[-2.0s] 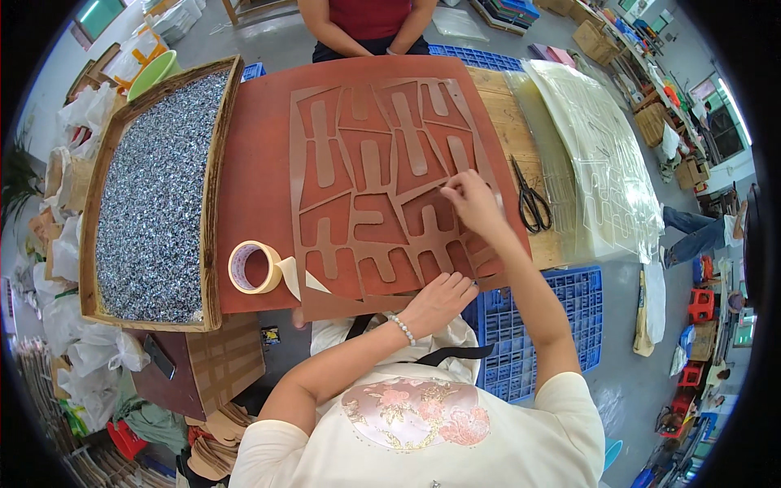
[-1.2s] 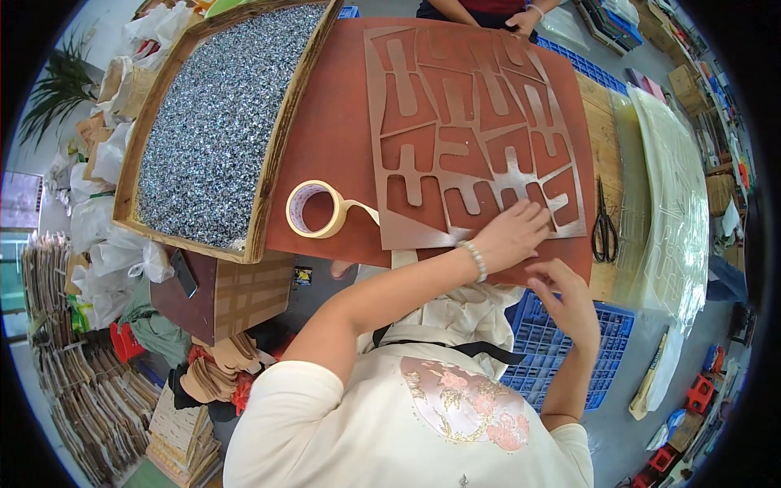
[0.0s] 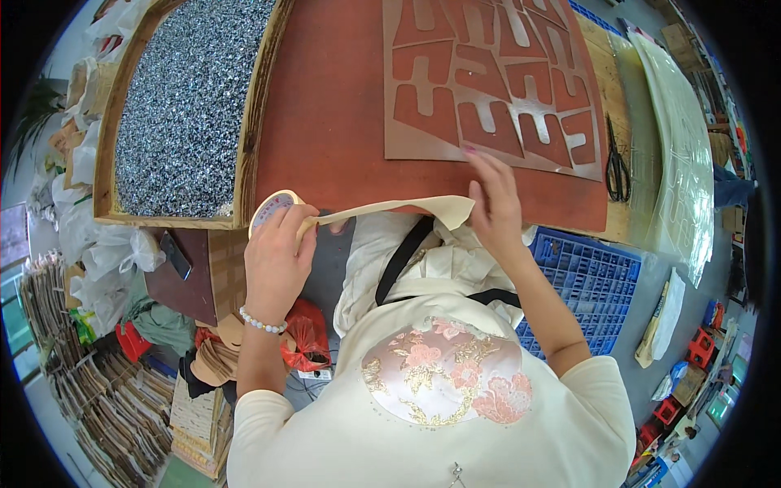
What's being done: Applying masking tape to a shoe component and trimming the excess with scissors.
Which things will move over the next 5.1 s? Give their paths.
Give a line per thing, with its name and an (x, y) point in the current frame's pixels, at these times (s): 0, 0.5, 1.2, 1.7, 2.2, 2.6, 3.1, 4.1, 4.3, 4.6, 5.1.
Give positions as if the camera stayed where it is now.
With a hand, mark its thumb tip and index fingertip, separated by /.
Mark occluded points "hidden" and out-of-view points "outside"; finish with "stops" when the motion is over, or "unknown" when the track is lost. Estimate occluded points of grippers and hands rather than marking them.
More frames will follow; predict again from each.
roll of beige masking tape: (277, 213) (321, 189) (369, 146) (387, 150) (362, 154) (374, 215) (421, 235) (378, 192) (371, 177) (371, 176) (329, 164)
left hand: (310, 229)/(311, 215) (346, 214)/(349, 201) (382, 189)/(393, 169) (419, 371)/(456, 392) (362, 200)/(348, 186) (388, 244)/(357, 217) (402, 254)/(376, 238) (349, 189)/(329, 195) (348, 179)/(328, 182) (356, 181)/(327, 183) (324, 175)/(288, 175)
right hand: (475, 191)/(468, 157) (495, 192)/(493, 182) (512, 184)/(520, 185) (506, 186)/(506, 186) (529, 159)/(525, 165) (593, 213)/(587, 219) (621, 229)/(614, 232) (599, 199)/(599, 202) (594, 197)/(594, 200) (598, 199)/(596, 204) (593, 195)/(593, 198)

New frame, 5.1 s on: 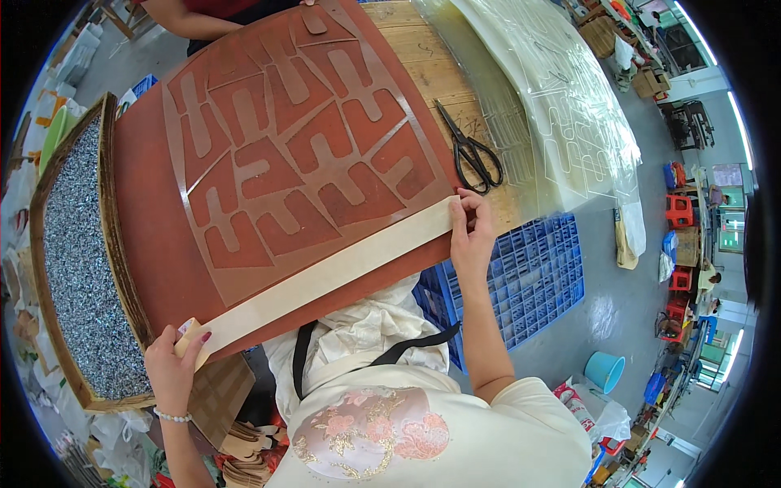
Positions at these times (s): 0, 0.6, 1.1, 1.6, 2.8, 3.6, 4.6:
roll of beige masking tape: (188, 343) (205, 379) (200, 350) (189, 344) (193, 323) (190, 321) (193, 316)
left hand: (200, 336)/(177, 351) (204, 361)/(186, 367) (211, 349)/(196, 350) (203, 334)/(184, 338) (207, 326)/(189, 328) (210, 324)/(192, 327) (210, 321)/(190, 321)
right hand: (455, 203)/(459, 204) (482, 208)/(483, 211) (481, 201)/(483, 206) (473, 201)/(475, 206) (465, 201)/(468, 205) stops

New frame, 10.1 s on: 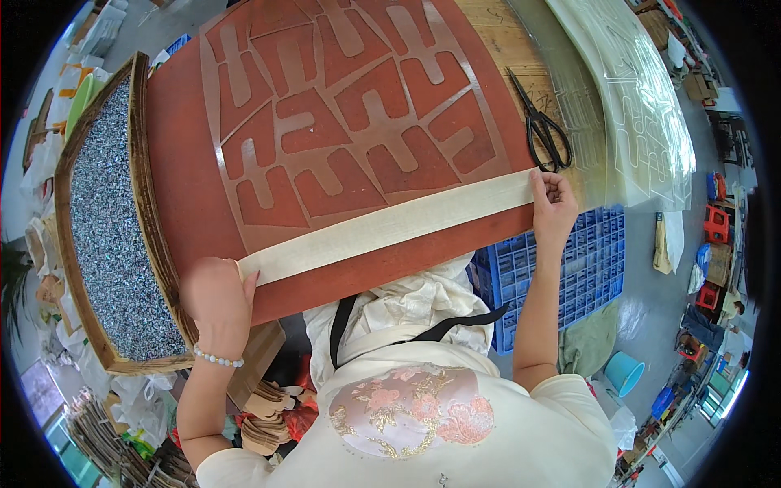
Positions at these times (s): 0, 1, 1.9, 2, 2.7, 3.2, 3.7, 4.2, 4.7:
right hand: (535, 172)/(537, 179) (533, 171)/(537, 179) (535, 170)/(537, 178) (535, 170)/(537, 178) (533, 170)/(538, 178) (532, 171)/(540, 176) (426, 229)/(434, 187) (398, 251)/(408, 197) (498, 201)/(523, 164)

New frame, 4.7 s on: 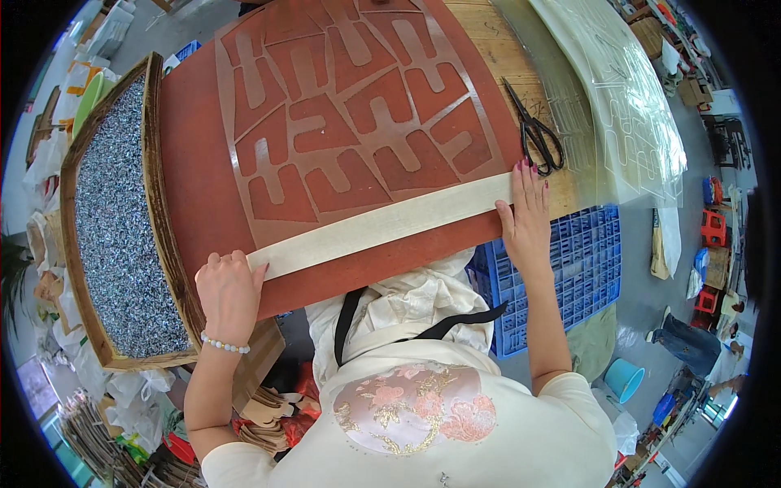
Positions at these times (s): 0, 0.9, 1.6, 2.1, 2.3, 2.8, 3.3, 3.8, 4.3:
roll of beige masking tape: (237, 262) (229, 271) (222, 284) (208, 290) (216, 285) stops
black scissors: (532, 128) (532, 128) (532, 128) (532, 128) (532, 128) (532, 128) (532, 128) (524, 123) (526, 164)
left hand: (261, 269)/(240, 272) (268, 265)/(246, 267) (231, 267)/(211, 283) (196, 267)/(192, 286) (207, 263)/(200, 280) (211, 259)/(203, 275) (208, 257)/(200, 275) (208, 254)/(203, 271) (213, 256)/(208, 275)
right hand: (496, 201)/(519, 167) (281, 312)/(289, 233) unknown

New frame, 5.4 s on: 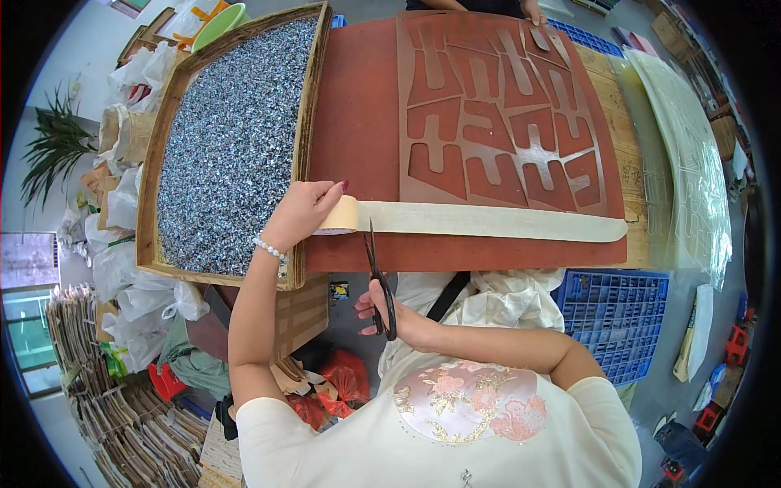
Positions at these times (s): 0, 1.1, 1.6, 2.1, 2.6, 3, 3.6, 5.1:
black scissors: (378, 281) (370, 264) (370, 260) (370, 260) (371, 259) (370, 258) (370, 256) (365, 264)
left hand: (341, 186)/(326, 200) (340, 185)/(328, 199) (340, 183)/(329, 200) (341, 183)/(330, 199) (340, 184)/(330, 196) (340, 183)/(330, 197) (339, 183)/(323, 203) (326, 175)/(315, 194)
right hand: (372, 281)/(359, 300) (361, 256)/(349, 282) (363, 249)/(350, 282) (367, 249)/(354, 287) (368, 250)/(359, 287) (369, 247)/(363, 287) (368, 245)/(366, 288) (354, 254)/(354, 286)

